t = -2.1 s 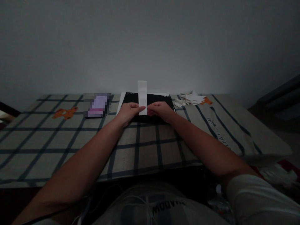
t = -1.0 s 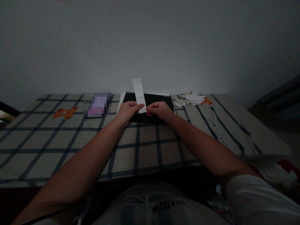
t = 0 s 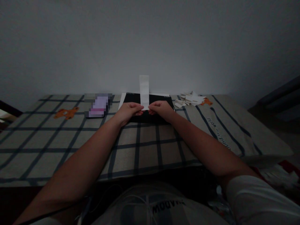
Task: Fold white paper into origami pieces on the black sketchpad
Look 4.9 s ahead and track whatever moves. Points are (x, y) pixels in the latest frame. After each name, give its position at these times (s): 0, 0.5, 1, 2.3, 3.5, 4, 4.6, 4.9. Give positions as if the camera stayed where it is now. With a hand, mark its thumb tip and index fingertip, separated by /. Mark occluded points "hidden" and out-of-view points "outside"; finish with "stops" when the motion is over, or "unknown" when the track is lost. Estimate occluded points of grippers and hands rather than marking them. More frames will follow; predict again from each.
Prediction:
folded white paper: (144, 93) (145, 92) (143, 94) (147, 98) (145, 102) (147, 102) (146, 104) (146, 105)

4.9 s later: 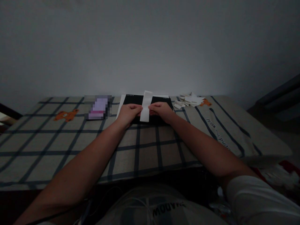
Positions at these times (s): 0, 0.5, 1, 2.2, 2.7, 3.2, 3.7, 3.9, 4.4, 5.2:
folded white paper: (146, 106) (146, 109) (145, 111) (147, 116) (147, 118) (145, 120) (146, 121) (145, 121) (146, 115) (147, 115)

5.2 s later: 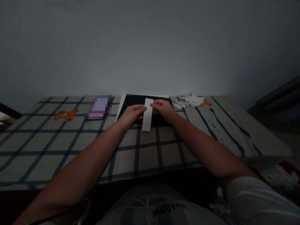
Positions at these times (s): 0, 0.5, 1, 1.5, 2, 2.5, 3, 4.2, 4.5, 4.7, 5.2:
folded white paper: (148, 115) (151, 120) (152, 121) (152, 120) (154, 120) (154, 121) (153, 122) (153, 123) (153, 124) stops
right hand: (148, 105)/(151, 107) (148, 110)/(149, 111) (147, 111)/(149, 112) (147, 111)/(148, 112) (148, 109)/(150, 109) (149, 108)/(150, 110) (148, 108)/(149, 109) (147, 109)/(148, 110) (147, 111)/(148, 112) (147, 112)/(149, 112) (147, 113)/(152, 113)

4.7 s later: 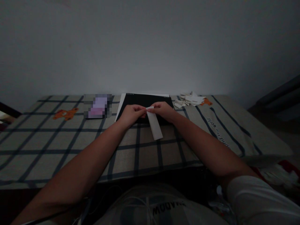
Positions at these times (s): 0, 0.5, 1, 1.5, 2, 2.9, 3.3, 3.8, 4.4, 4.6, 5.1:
folded white paper: (154, 124) (154, 124) (153, 123) (152, 116) (151, 111) (150, 111) (151, 110) (151, 109) (148, 108) (148, 108) (146, 105)
left hand: (148, 110)/(146, 111) (149, 111)/(148, 111) (148, 109)/(146, 110) (146, 107)/(143, 105) (149, 111)/(146, 112) (149, 110)/(147, 110) (148, 108)/(147, 109) (149, 110)/(147, 109) (147, 109)/(145, 109) (148, 110)/(146, 110) (146, 106)/(143, 106)

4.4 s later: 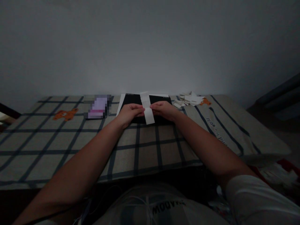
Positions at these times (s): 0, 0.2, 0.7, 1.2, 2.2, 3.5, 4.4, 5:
left hand: (147, 110)/(144, 109) (147, 110)/(145, 110) (145, 107)/(143, 106) (145, 106)/(143, 105) (149, 111)/(147, 105) (144, 109)/(139, 99) (148, 124)/(147, 108) (147, 129)/(148, 110)
right hand: (148, 108)/(149, 108) (149, 108)/(149, 109) (147, 110)/(148, 110) (147, 110)/(150, 110) (146, 109)/(145, 112) (149, 106)/(152, 111) (150, 121)/(146, 109) (151, 124)/(146, 110)

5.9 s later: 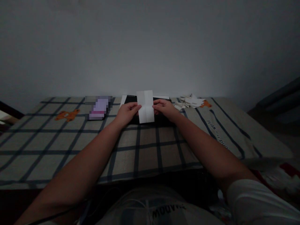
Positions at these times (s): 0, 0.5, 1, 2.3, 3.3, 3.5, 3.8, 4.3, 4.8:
folded white paper: (146, 107) (147, 113) (145, 116) (147, 111) (146, 119) (146, 118) (146, 119) (146, 120) (144, 118)
left hand: (142, 106)/(143, 108) (143, 108)/(143, 107) (145, 109)/(144, 110) (143, 109)/(143, 111) (145, 112)/(144, 114) (145, 111)/(145, 112) (146, 112)/(145, 113) (147, 113)/(146, 114) (143, 111)/(144, 112)
right hand: (152, 107)/(152, 105) (152, 108)/(152, 107) (149, 110)/(148, 108) (151, 107)/(152, 108) (149, 111)/(151, 112) (149, 111)/(152, 112) (149, 112)/(150, 112) stops

